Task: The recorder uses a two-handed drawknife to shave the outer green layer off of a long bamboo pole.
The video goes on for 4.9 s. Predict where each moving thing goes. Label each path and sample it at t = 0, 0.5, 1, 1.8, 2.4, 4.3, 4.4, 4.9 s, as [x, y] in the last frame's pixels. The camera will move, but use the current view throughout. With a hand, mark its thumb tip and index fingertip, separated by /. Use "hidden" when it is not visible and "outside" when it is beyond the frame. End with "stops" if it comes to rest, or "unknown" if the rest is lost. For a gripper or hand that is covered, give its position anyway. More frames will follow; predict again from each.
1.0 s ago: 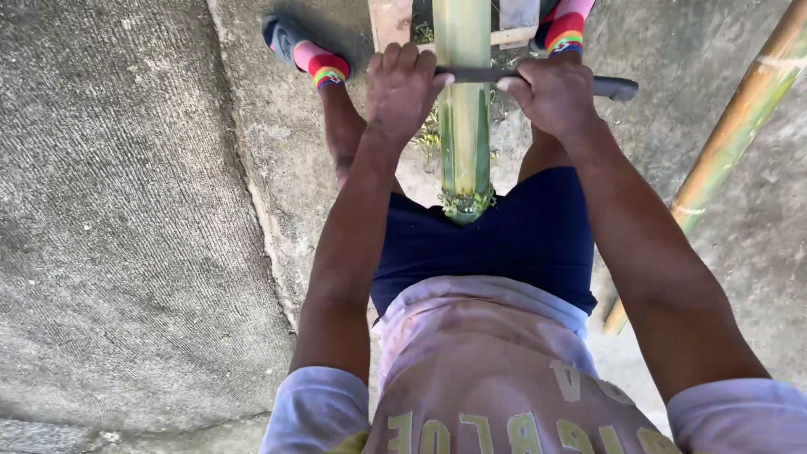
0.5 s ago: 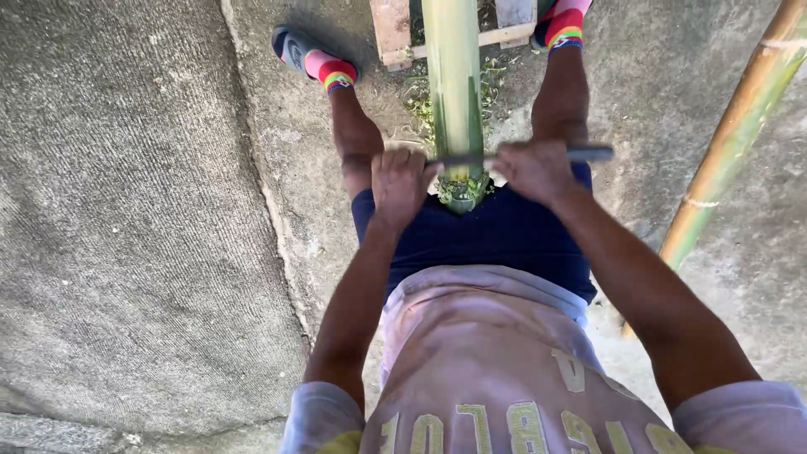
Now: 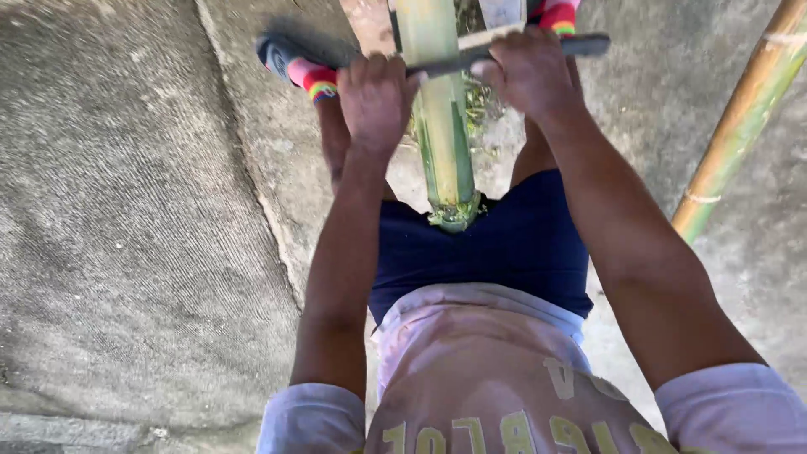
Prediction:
dark metal drawknife: [467, 59] [459, 107] [466, 191] [464, 161] [460, 71] outside [457, 72] [460, 29]
left hand: [426, 85]/[399, 80] [420, 122]/[397, 116] [424, 205]/[404, 206] [424, 177]/[402, 176] [427, 85]/[402, 75] [395, 12]/[378, 9] [415, 88]/[394, 87] [412, 38]/[388, 20]
right hand: [476, 76]/[500, 69] [463, 117]/[491, 115] [473, 193]/[489, 190] [466, 169]/[491, 169] [471, 80]/[506, 80] [469, 4]/[507, 4] [472, 84]/[512, 85] [507, 34]/[541, 35]

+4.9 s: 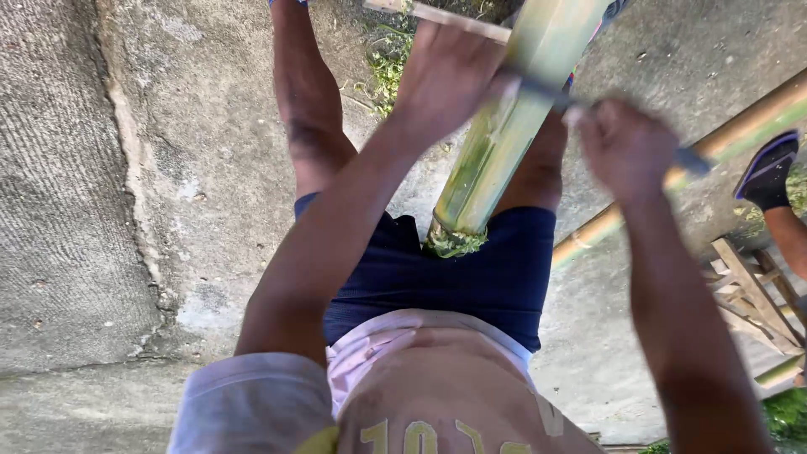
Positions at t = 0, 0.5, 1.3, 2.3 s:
dark metal drawknife: [552, 95] [527, 156] [494, 232] [589, 47]
left hand: [517, 85]/[499, 50] [520, 16]/outside [457, 231]/[437, 218] [549, 47]/outside
right hand: [578, 116]/[604, 132] [630, 19]/[642, 28] [498, 238]/[514, 240] [581, 68]/[597, 65]

